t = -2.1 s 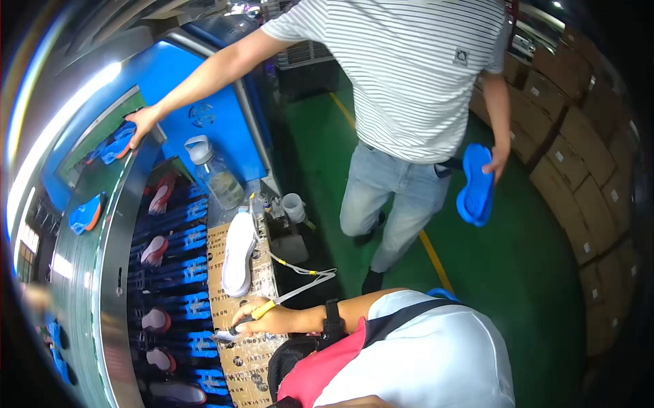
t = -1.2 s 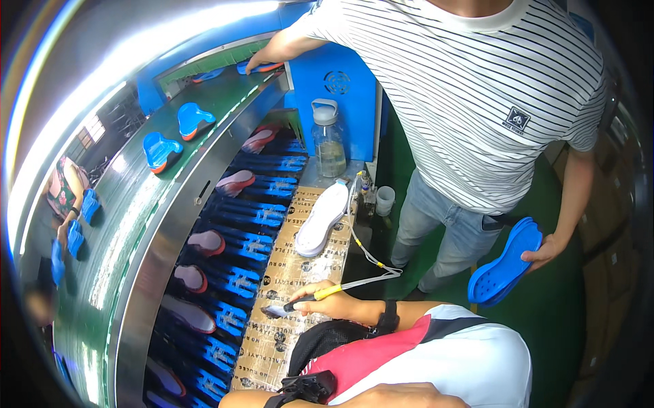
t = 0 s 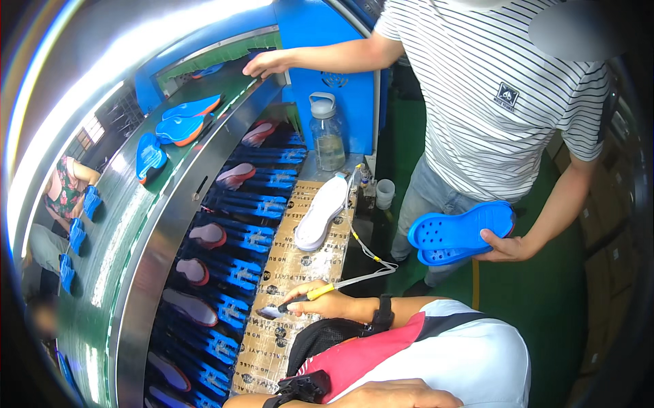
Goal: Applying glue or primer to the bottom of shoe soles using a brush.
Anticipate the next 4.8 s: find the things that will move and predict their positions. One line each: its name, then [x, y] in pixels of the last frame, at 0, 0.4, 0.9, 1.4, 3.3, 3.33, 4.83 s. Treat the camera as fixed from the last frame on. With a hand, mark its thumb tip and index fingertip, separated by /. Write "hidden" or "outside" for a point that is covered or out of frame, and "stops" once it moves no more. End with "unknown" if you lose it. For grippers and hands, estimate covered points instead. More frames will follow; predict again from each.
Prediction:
glue brush with black and yellow handle: [296, 300] [296, 300] [304, 295] [302, 278] [405, 182] [405, 182] [420, 175]
blue sole with orange edge: [149, 157] [149, 157] [149, 157] [149, 157] [114, 193] [113, 198] [133, 188]
blue sole with orange edge: [192, 108] [192, 108] [192, 108] [192, 108] [192, 108] [192, 108] [212, 91]
left hand: outside/[451, 407] outside [300, 387]/[307, 371] [137, 389]/[124, 376] [117, 215]/[88, 227] [119, 212]/[88, 225] [204, 105]/[179, 113]
right hand: [290, 308]/[284, 303] [291, 309]/[284, 303] [297, 302]/[289, 296] [300, 285]/[290, 280] [402, 182]/[397, 182] [402, 181]/[396, 182] [418, 174]/[414, 174]

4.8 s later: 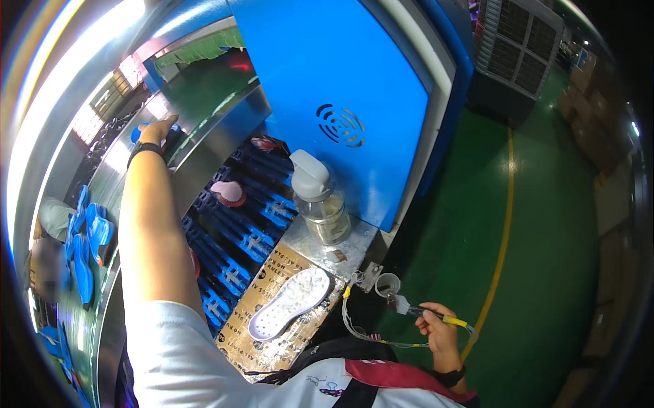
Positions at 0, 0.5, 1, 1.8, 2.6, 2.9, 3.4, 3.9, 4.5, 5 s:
glue brush with black and yellow handle: [427, 313] [419, 305] [382, 305] [374, 321] [374, 315] [377, 314] [403, 314] [395, 314] [322, 317] [236, 388]
blue sole with orange edge: [99, 231] hidden hidden [72, 278] [76, 288] stops
blue sole with orange edge: [131, 177] [131, 177] [131, 177] [131, 177] [100, 215] [86, 244] [83, 252] stops
blue sole with orange edge: [155, 132] [145, 141] [120, 176] [120, 176] [120, 176] [120, 176] [125, 171] [111, 181] stops
left hand: [179, 117]/[156, 121] [158, 139]/[146, 149] [82, 182]/[55, 186] [80, 264]/[64, 273] [118, 205]/[95, 206] [99, 223]/[75, 222] [138, 148]/[123, 159] [131, 171]/[112, 173] [58, 299]/[49, 298] unknown
right hand: [425, 312]/[421, 306] [420, 305]/[415, 299] [383, 306]/[377, 299] [370, 324]/[364, 316] [372, 316]/[367, 308] [372, 316]/[367, 308] [398, 314]/[393, 307] [394, 315]/[389, 308] [321, 319]/[317, 309] [234, 391]/[233, 382]

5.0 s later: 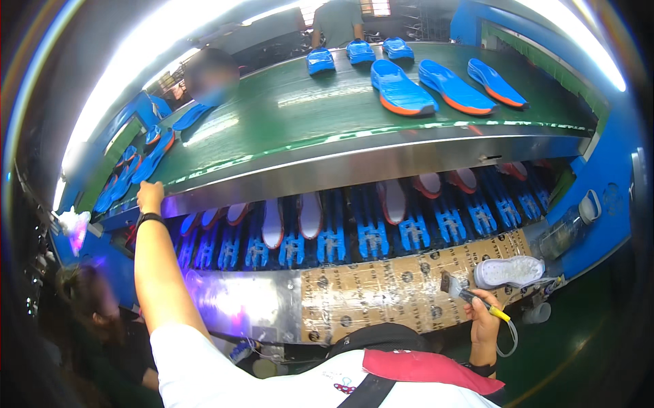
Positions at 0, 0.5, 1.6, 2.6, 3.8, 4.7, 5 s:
glue brush with black and yellow handle: [475, 299] [414, 301] [419, 291] [335, 326] [332, 319] [320, 339] [324, 342]
blue sole with orange edge: [153, 157] [156, 156] [214, 188] [343, 268] [291, 250] [284, 236] [330, 268]
left hand: [157, 184]/[145, 183] [146, 177]/[136, 171] [190, 210]/[229, 183] [333, 303]/[355, 295] [286, 279]/[330, 272] [260, 264]/[310, 262] [295, 272]/[313, 279]
right hand: [475, 299]/[473, 292] [409, 300]/[412, 289] [412, 293]/[410, 281] [335, 312]/[331, 298] [315, 325]/[315, 307] [310, 348]/[304, 329] [315, 350]/[308, 333]

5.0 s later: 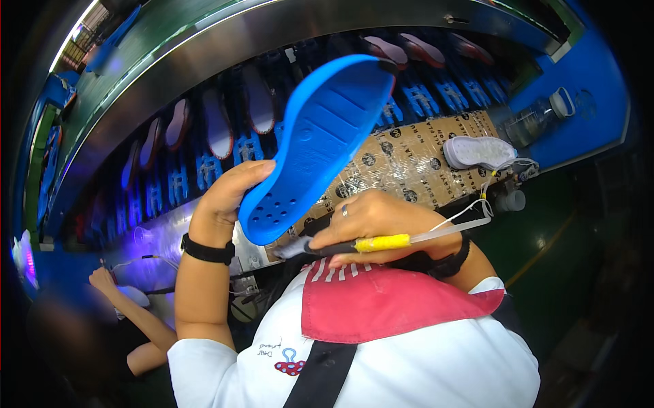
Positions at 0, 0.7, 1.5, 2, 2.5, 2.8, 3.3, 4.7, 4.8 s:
glue brush with black and yellow handle: [342, 247] [345, 228] [373, 208] [369, 194] [283, 251] [293, 245] [317, 281] [352, 272] [347, 266]
blue sole with orange edge: [315, 145] [312, 192] [268, 195] [277, 192] [260, 163] [250, 162] [221, 152] [306, 143] [319, 157]
left hand: [268, 163]/[292, 169] [284, 181]/[290, 196] [237, 200]/[268, 185] [245, 208]/[289, 191] [224, 220]/[273, 171] [216, 215]/[264, 157] [191, 209]/[244, 135] [228, 166]/[277, 153] [234, 164]/[283, 152]
right hand: [333, 262]/[316, 241] [340, 249]/[324, 230] [367, 224]/[355, 203] [354, 206]/[347, 186] [278, 240]/[266, 221] [277, 245]/[269, 222] [298, 292]/[283, 266] [342, 289]/[332, 270] [337, 280]/[329, 262]

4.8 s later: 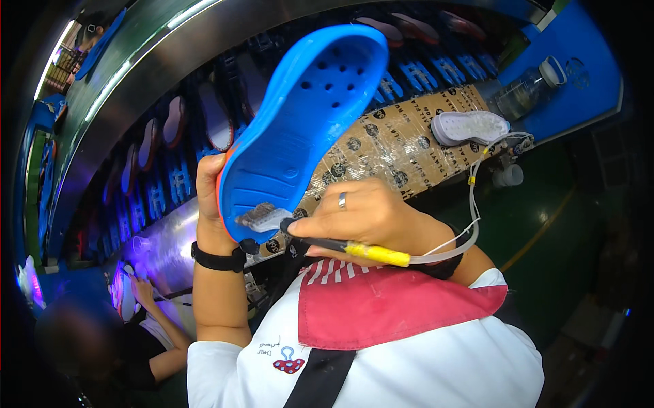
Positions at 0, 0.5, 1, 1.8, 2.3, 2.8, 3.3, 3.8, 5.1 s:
glue brush with black and yellow handle: [325, 241] [330, 252] [333, 257] [437, 151] [504, 166] [488, 147] [471, 152] [443, 154] [282, 177]
blue sole with orange edge: [294, 138] [315, 162] [296, 180] [280, 109] outside outside outside stops
blue sole with orange edge: hidden hidden hidden hidden hidden hidden [36, 174] [36, 174] [69, 168]
left hand: [216, 153]/[261, 137] [247, 146]/[285, 145] [242, 160]/[272, 161] [204, 167]/[269, 119] outside outside outside [93, 56]/[91, 66] [64, 237]/[64, 220]
right hand: [316, 255]/[306, 237] [320, 265]/[315, 252] [318, 265]/[308, 251] [419, 168]/[428, 136] [496, 173]/[499, 154] [483, 154]/[482, 136] [465, 161]/[462, 140] [439, 166]/[434, 147] [277, 190]/[269, 165]

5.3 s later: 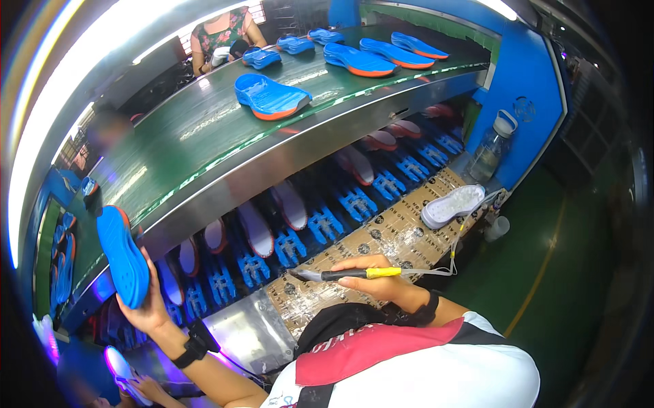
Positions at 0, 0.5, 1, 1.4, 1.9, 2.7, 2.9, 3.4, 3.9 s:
glue brush with black and yellow handle: [345, 273] [373, 260] [320, 305] [326, 314] [330, 332] [323, 350] [316, 344] [331, 339] [335, 326]
blue sole with orange edge: [124, 256] [221, 277] [300, 283] [294, 286] [246, 287] [247, 282] [281, 284] [297, 316] [283, 314]
left hand: [119, 285]/[124, 258] [218, 306]/[249, 271] [300, 312]/[317, 292] [290, 316]/[310, 296] [250, 316]/[281, 280] [231, 315]/[262, 289] [249, 305]/[270, 292] [279, 309]/[291, 312] [261, 311]/[276, 312]
right hand: [342, 283]/[333, 267] [369, 269]/[360, 255] [317, 302]/[310, 290] [320, 314]/[311, 303] [320, 342]/[308, 329] [324, 361]/[307, 351] [320, 358]/[304, 348] [331, 355]/[315, 347] [334, 339]/[318, 329]

